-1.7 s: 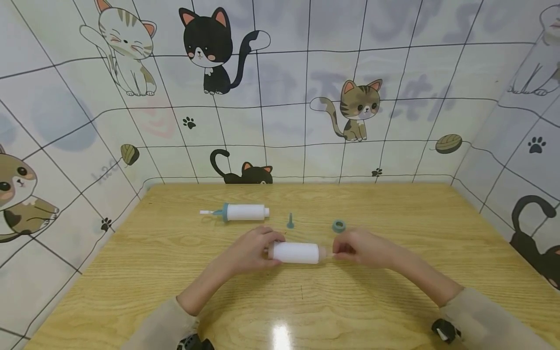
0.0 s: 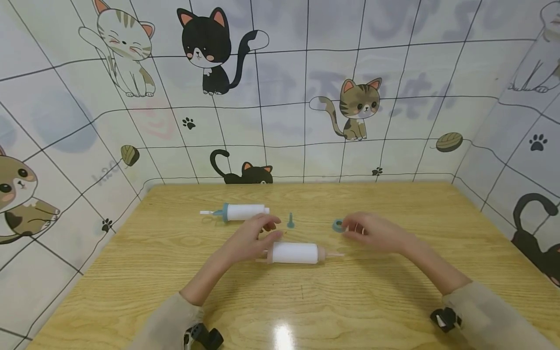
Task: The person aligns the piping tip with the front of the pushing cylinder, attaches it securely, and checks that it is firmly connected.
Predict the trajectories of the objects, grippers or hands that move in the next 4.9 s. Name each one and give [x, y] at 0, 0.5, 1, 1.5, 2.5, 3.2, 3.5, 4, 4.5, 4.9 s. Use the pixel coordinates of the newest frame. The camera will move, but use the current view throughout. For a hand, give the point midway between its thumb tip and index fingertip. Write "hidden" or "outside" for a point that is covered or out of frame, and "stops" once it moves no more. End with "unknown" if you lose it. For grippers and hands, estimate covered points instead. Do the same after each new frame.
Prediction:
blue piping tip: [291, 222] [291, 222] [291, 222] [291, 221] [286, 217] [286, 207] [288, 209] [289, 212] [294, 217] [299, 220]
blue coupler ring: [338, 226] [338, 226] [338, 226] [339, 225] [339, 225] [332, 212] [329, 211] [326, 208] [320, 211] [315, 213]
left hand: [284, 229] [287, 219] [293, 217] [295, 216] [292, 212] [292, 210] [293, 213] [296, 217] [303, 220] [306, 223]
right hand: [347, 233] [349, 222] [342, 222] [340, 227] [342, 225] [334, 215] [331, 214] [329, 212] [324, 214] [319, 218]

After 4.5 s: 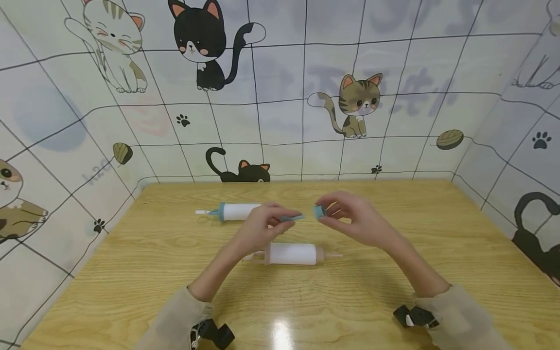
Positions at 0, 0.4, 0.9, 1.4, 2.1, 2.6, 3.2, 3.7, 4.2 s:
blue piping tip: [292, 218] [297, 221] [300, 223] [302, 223] [309, 216] [315, 215] [318, 218] [319, 221] [321, 226]
blue coupler ring: [319, 212] [313, 215] [310, 218] [307, 221] [312, 215] [309, 216] [306, 220] [305, 224] [305, 226]
right hand: [322, 215] [318, 219] [314, 223] [312, 224] [316, 217] [313, 219] [310, 225] [310, 229] [310, 230]

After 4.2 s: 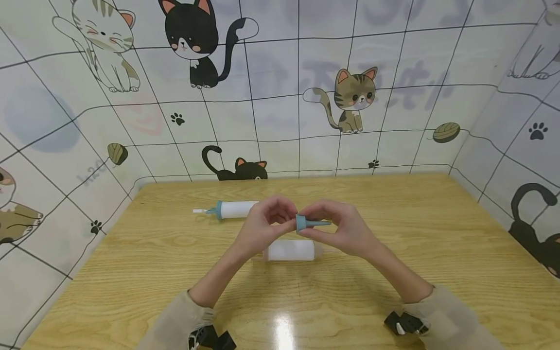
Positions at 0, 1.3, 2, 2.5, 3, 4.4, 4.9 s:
blue piping tip: [318, 223] [316, 220] [318, 218] hidden hidden hidden [326, 214]
blue coupler ring: [301, 223] [305, 218] [306, 216] [310, 214] [311, 213] [313, 212] [315, 211]
left hand: [301, 220] [295, 212] [275, 201] [256, 195] [246, 201] [241, 213] [255, 207]
right hand: [306, 227] [310, 222] [312, 218] [315, 216] [316, 215] stops

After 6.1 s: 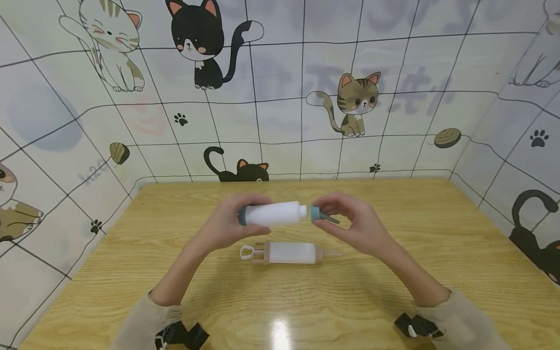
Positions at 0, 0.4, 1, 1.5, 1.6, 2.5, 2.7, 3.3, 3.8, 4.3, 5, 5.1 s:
white and blue piping cylinder: [272, 214] [272, 218] [277, 222] [277, 222] [278, 222] [281, 222] stops
left hand: [273, 218] [274, 223] [278, 226] [279, 225] [279, 225] [281, 225] stops

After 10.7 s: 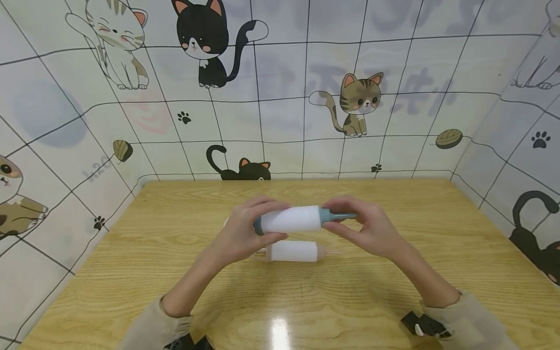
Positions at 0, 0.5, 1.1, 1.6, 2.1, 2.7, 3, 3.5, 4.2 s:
blue piping tip: [343, 216] [343, 215] [342, 214] [342, 212] [341, 210] [341, 209] [339, 209] [334, 210] [326, 211]
left hand: [291, 224] [291, 224] [290, 223] [289, 222] [293, 221] [284, 221] [279, 221] [279, 218] [279, 216]

